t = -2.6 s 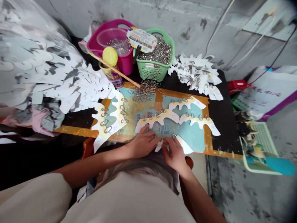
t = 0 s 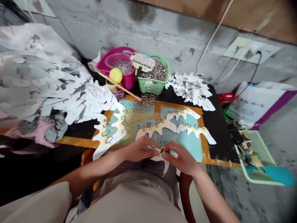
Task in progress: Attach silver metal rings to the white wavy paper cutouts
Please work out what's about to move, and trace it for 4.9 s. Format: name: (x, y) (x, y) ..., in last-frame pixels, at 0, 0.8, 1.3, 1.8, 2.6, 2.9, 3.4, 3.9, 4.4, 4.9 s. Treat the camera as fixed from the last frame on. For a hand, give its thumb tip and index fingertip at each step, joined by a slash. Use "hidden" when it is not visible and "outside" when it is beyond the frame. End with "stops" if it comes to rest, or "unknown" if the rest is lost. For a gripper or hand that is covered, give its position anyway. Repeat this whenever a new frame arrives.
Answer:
white wavy paper cutout with metal rings: (160, 155) (159, 142) (158, 153) (159, 153) (155, 146) (158, 148) (159, 143) stops
left hand: (160, 153)/(156, 156) (164, 147)/(156, 156) (160, 156)/(154, 164) (150, 139)/(154, 143) (158, 139)/(156, 141) (152, 130)/(154, 140) (166, 148)/(157, 152) (161, 148)/(152, 150) (165, 159)/(161, 142) (162, 144)/(150, 150)
right hand: (162, 154)/(166, 157) (164, 152)/(164, 160) (164, 149)/(164, 159) (163, 148)/(163, 155) (166, 147)/(164, 154) (168, 149)/(168, 147) (170, 147)/(166, 147) (168, 144)/(166, 147) (166, 145)/(172, 133) (171, 145)/(167, 142)

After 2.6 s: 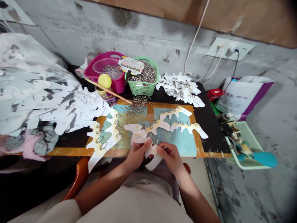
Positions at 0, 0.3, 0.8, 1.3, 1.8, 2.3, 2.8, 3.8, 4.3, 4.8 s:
white wavy paper cutout with metal rings: (149, 146) (153, 149) (153, 144) (153, 143) (155, 146) (154, 145) (152, 152) (155, 149) (151, 146) (153, 152)
left hand: (151, 140)/(150, 142) (145, 132)/(148, 141) (160, 148)/(152, 152) (156, 148)/(147, 151) (159, 158)/(155, 142) (156, 144)/(145, 151) (158, 147)/(155, 150) (158, 157)/(152, 152) (156, 155)/(152, 163) unknown
right hand: (159, 147)/(158, 153) (161, 148)/(162, 146) (164, 146)/(160, 146) (161, 144)/(160, 146) (159, 145)/(165, 133) (164, 144)/(161, 141) (160, 158)/(160, 161) (162, 149)/(163, 153) (162, 160)/(160, 165) (156, 150)/(156, 154)

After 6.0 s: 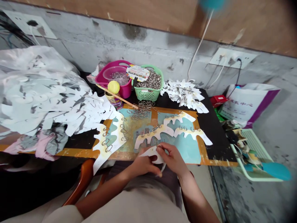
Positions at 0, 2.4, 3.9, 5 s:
white wavy paper cutout with metal rings: (155, 155) (159, 164) (193, 104) (193, 104)
white wavy paper cutout with metal rings: (194, 133) (194, 133) (193, 132) (178, 147)
right hand: (158, 147)/(159, 155) (168, 158)/(164, 153) (176, 138)/(176, 135) (167, 157)/(163, 155)

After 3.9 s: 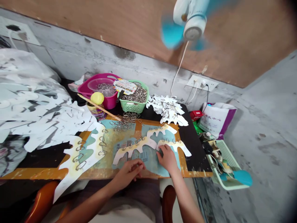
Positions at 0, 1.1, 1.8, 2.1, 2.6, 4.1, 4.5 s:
white wavy paper cutout with metal rings: (174, 145) (160, 161) (155, 164) (155, 164) (152, 164) stops
left hand: (144, 166)/(145, 169) (145, 164)/(145, 164) (139, 165)/(140, 160) (137, 165)/(138, 160) (137, 164)/(135, 163) (133, 164)/(132, 162) (133, 165)/(134, 161)
right hand: (159, 152)/(159, 148) (147, 172)/(143, 170) (147, 160)/(144, 159) (144, 162)/(141, 160) (143, 162)/(142, 162) (140, 162)/(138, 161) (139, 162)/(137, 162)

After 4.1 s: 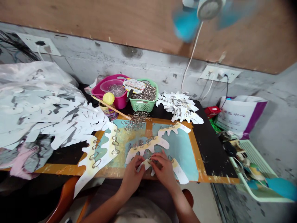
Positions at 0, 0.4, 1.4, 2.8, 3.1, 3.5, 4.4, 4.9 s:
left hand: (145, 164)/(144, 162) (146, 165)/(146, 161) (147, 167)/(148, 169) (146, 169)/(150, 170) (146, 170)/(150, 171) (146, 170)/(150, 170) (143, 172)/(149, 168) (148, 165)/(154, 164)
right hand: (152, 162)/(150, 161) (151, 162)/(149, 162) (152, 169)/(148, 168) (155, 168)/(150, 166) (152, 167)/(148, 169) (155, 171)/(151, 172) (155, 173)/(152, 162) (155, 174)/(154, 163)

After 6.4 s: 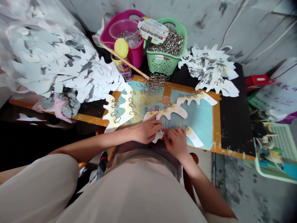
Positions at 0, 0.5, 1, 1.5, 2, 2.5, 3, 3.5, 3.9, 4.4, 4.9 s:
white wavy paper cutout with metal rings: (179, 132) (178, 132) (177, 133) (167, 134) (162, 143) (164, 140) (168, 129) (162, 129) (160, 126) (159, 125) (161, 130)
left hand: (156, 133)/(163, 132) (162, 133)/(160, 135) (158, 141)/(161, 135) (165, 133)/(160, 136) (161, 139)/(162, 149) (164, 135)/(159, 146) (166, 139)/(166, 135) (158, 124)/(158, 125) (160, 127)/(159, 129) (160, 127)/(158, 126) (162, 128)/(159, 126)
right hand: (166, 135)/(164, 133) (166, 134)/(165, 136) (170, 130)/(169, 125) (168, 132)/(169, 130) (171, 142)/(172, 146) (171, 138)/(170, 144) (174, 126)/(171, 133) (171, 130)/(173, 120) (167, 130)/(166, 127) (164, 130)/(162, 128) (167, 130)/(165, 129)

